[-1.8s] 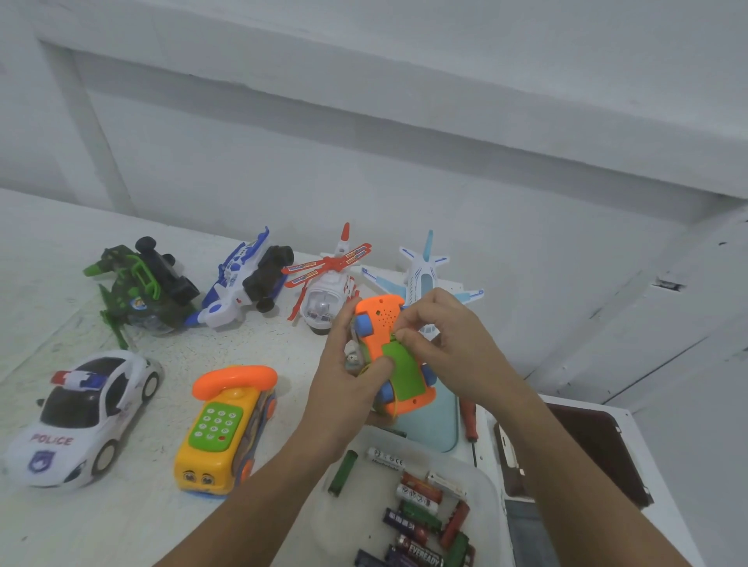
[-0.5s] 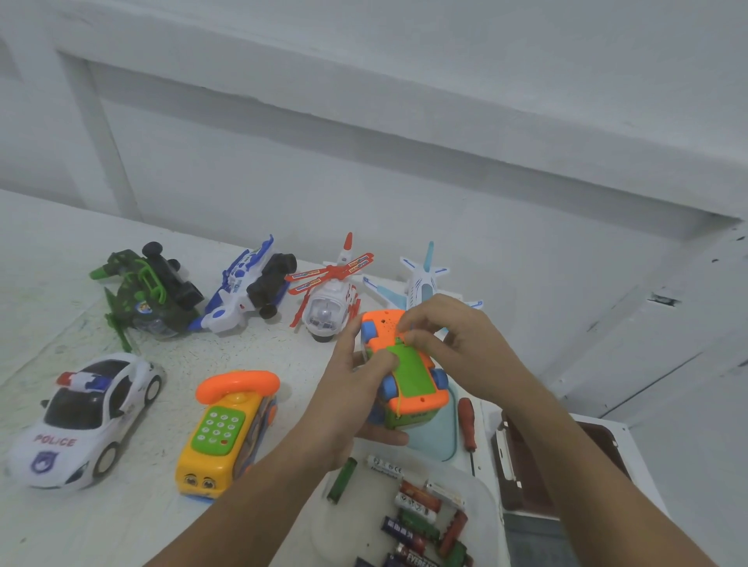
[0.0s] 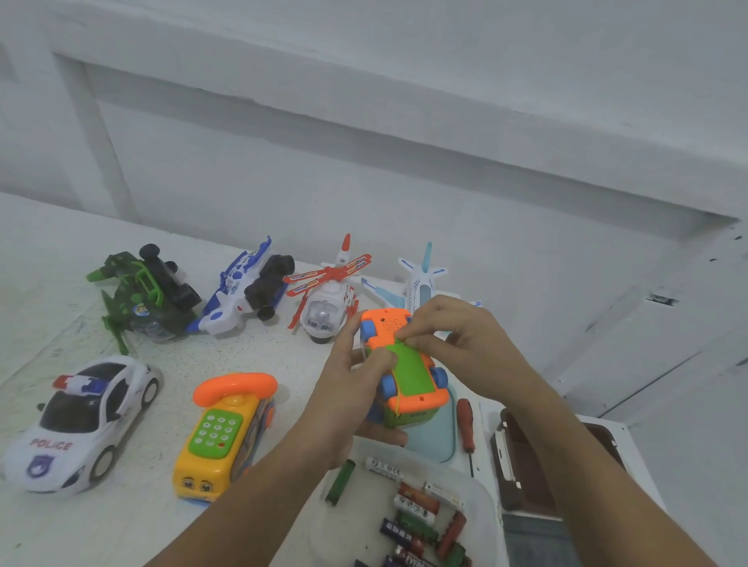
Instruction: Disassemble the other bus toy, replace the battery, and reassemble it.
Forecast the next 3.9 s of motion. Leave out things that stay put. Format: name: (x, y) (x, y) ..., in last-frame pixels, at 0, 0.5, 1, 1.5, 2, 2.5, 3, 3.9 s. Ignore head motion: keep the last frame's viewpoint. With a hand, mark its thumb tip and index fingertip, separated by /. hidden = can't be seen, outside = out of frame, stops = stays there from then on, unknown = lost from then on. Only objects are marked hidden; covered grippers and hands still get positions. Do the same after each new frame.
green and orange toy bus: (402, 365) (403, 366) (404, 372) (409, 377) stops
red-handled screwdriver: (466, 433) (466, 433) (466, 433) (502, 323) (473, 301) (471, 302) (453, 307) (444, 323)
left hand: (392, 354)/(371, 307) (391, 353)/(375, 311) (395, 362)/(381, 317) (402, 367)/(399, 323) (400, 361)/(381, 312) (401, 361)/(381, 315) (402, 364)/(380, 316) (401, 371)/(386, 319)
right hand: (409, 335)/(397, 336) (410, 335)/(404, 331) (461, 403)/(469, 390) (502, 305)/(513, 278) (466, 293)/(487, 255) (447, 292)/(481, 262) (460, 283)/(450, 266) (405, 282)/(457, 296)

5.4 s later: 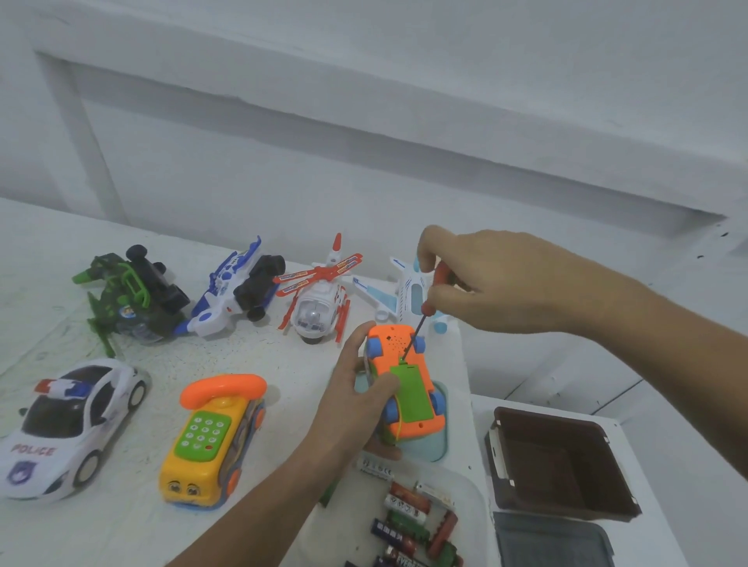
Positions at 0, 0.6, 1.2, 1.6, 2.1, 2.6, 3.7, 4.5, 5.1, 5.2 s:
green and orange toy bus: (404, 381) (403, 379) (402, 380) (403, 380) (397, 366) (387, 348) (379, 355) (382, 335) (384, 327) (386, 328)
red-handled screwdriver: (434, 292) (435, 306) (447, 312) (449, 314) (454, 323) (453, 336) (474, 366) (476, 373) (463, 366) (466, 373)
left hand: (395, 371)/(379, 319) (391, 371)/(377, 318) (391, 371)/(375, 318) (395, 372)/(378, 318) (393, 363)/(382, 303) (377, 352)/(368, 285) (383, 375)/(382, 299) (387, 359)/(391, 283) (387, 353)/(388, 282) (389, 352)/(390, 286)
right hand: (424, 281)/(431, 273) (434, 288)/(427, 278) (449, 298)/(466, 297) (439, 308)/(443, 300) (445, 313)/(471, 306) (465, 309)/(472, 359) (463, 342)/(467, 390) (466, 348)/(459, 389) (458, 360)/(485, 394) (463, 351)/(462, 400)

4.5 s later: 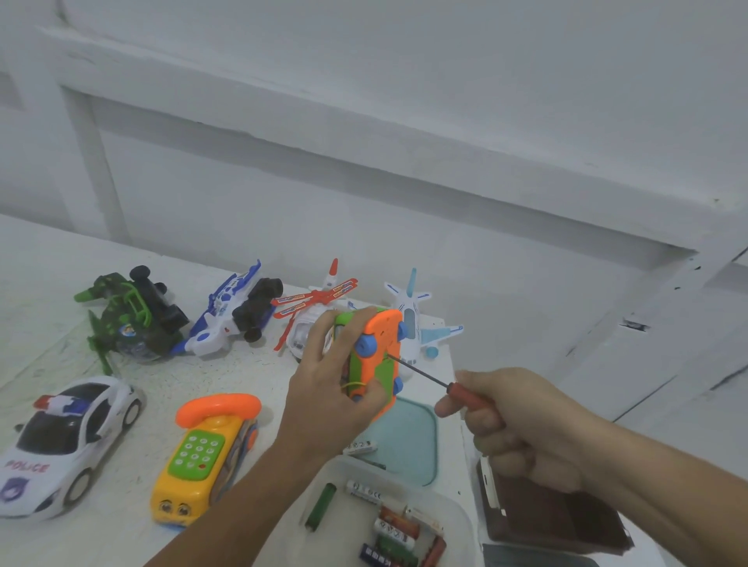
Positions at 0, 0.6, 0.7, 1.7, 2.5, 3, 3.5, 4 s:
green and orange toy bus: (374, 357) (376, 349) (378, 350) (386, 367) (379, 378) (372, 380) (379, 379) (340, 357)
red-handled screwdriver: (462, 394) (449, 387) (452, 393) (470, 411) (447, 408) (444, 439) (442, 427) (442, 427)
left hand: (379, 380)/(383, 308) (379, 374)/(381, 307) (381, 373)/(383, 310) (395, 383)/(391, 316) (367, 380)/(359, 328) (366, 378)/(342, 333) (366, 383)/(363, 332) (323, 361)/(316, 288)
right hand: (453, 370)/(446, 410) (446, 381)/(471, 415) (450, 373)/(449, 420) (453, 387)/(441, 414) (454, 421)/(450, 417) (447, 425)/(444, 417) (434, 368)/(424, 365) (367, 352)/(358, 326)

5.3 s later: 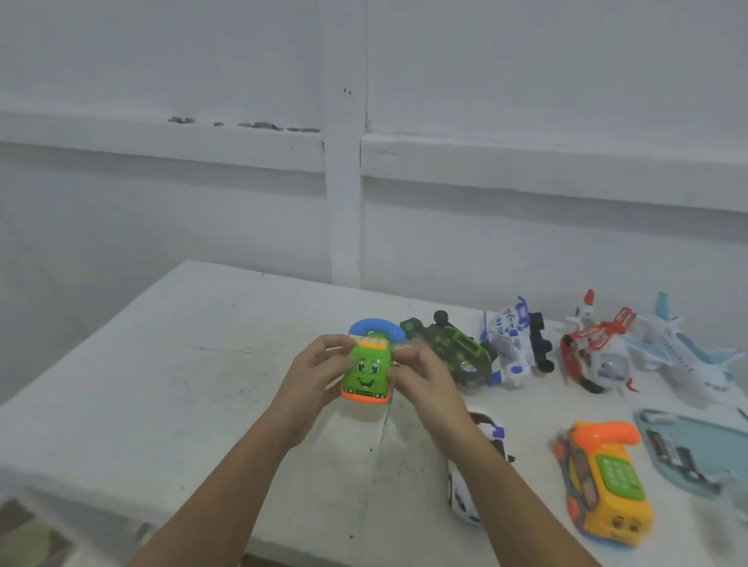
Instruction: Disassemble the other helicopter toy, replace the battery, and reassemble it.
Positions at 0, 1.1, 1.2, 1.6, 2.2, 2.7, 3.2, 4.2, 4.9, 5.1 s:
green and orange toy bus: (370, 365) (356, 432) stops
dark green toy helicopter: (452, 351) (452, 351) (436, 351) (453, 362) (443, 345) (531, 334) (667, 414) (697, 439) (713, 442) (715, 441)
dark helicopter battery cover: hidden hidden hidden hidden hidden (560, 305) (737, 389) outside outside outside
left hand: (359, 365)/(358, 350) (374, 355)/(370, 346) (397, 339)/(392, 329) (452, 346)/(430, 331) (429, 319)/(429, 302) (549, 326)/(527, 277) (711, 412)/(699, 353) outside outside outside
right hand: (389, 370)/(388, 363) (431, 350)/(433, 342) (452, 340)/(452, 335) (478, 332)/(470, 337) (465, 323)/(453, 320) (579, 326)/(575, 309) outside outside outside outside

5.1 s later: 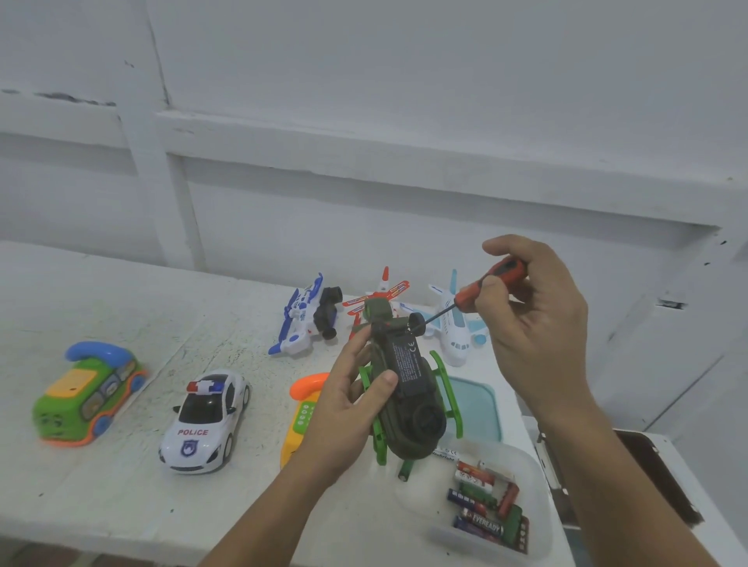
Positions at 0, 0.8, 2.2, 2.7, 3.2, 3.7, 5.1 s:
red-handled screwdriver: (473, 291) (465, 296) (452, 278) (474, 277) (481, 284) (462, 270) (497, 322)
dark green toy helicopter: (403, 382) (415, 387) (420, 388) (419, 387) (421, 383) (422, 386) (421, 399)
dark helicopter battery cover: (404, 359) (414, 364) (418, 365) (417, 364) (420, 360) (427, 365) (453, 440)
left hand: (400, 367)/(382, 322) (410, 368)/(393, 324) (410, 377)/(395, 328) (407, 378)/(394, 327) (413, 365)/(400, 323) (413, 368)/(406, 326) (411, 375)/(415, 339)
right hand: (496, 273)/(487, 246) (467, 285)/(465, 240) (468, 268)/(449, 216) (451, 297)/(489, 222) (455, 299)/(499, 246) (446, 291)/(460, 223) (463, 338)/(518, 284)

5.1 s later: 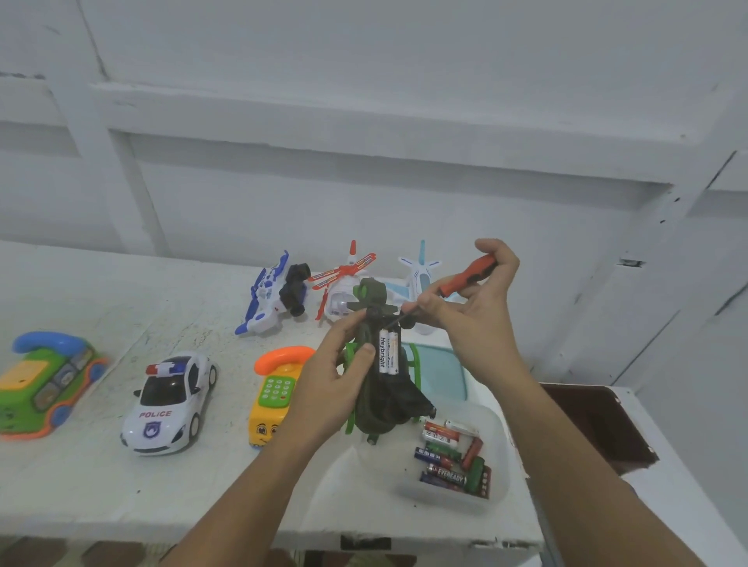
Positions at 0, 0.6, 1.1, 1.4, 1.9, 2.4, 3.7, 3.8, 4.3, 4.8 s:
red-handled screwdriver: (453, 284) (507, 350) (477, 366) (450, 389) (487, 391) (449, 393) (503, 346) (497, 334) (491, 314) (533, 348)
dark green toy helicopter: (380, 362) (391, 371) (384, 373) (380, 375) (386, 377) (393, 381) (397, 390) stops
dark helicopter battery cover: (411, 399) (421, 411) (419, 408) (412, 400) (428, 412) (427, 419) (438, 426) stops
white AA battery: (385, 351) (404, 364) (397, 363) (392, 361) (406, 370) (414, 375) (418, 381) (418, 383) (422, 385) hidden
left hand: (369, 340)/(372, 305) (385, 351)/(395, 318) (374, 354)/(380, 321) (369, 352)/(374, 320) (381, 356)/(385, 320) (393, 361)/(397, 323) (393, 364)/(409, 336) (393, 365)/(410, 337) (395, 367)/(403, 331) (392, 367)/(403, 334)
right hand: (418, 300)/(466, 242) (471, 372)/(511, 299) (455, 364)/(495, 337) (431, 384)/(467, 373) (465, 385)/(516, 387) (430, 394)/(452, 397) (490, 340)/(530, 315) (482, 329)/(517, 302) (471, 309)/(496, 272) (509, 347)/(531, 300)

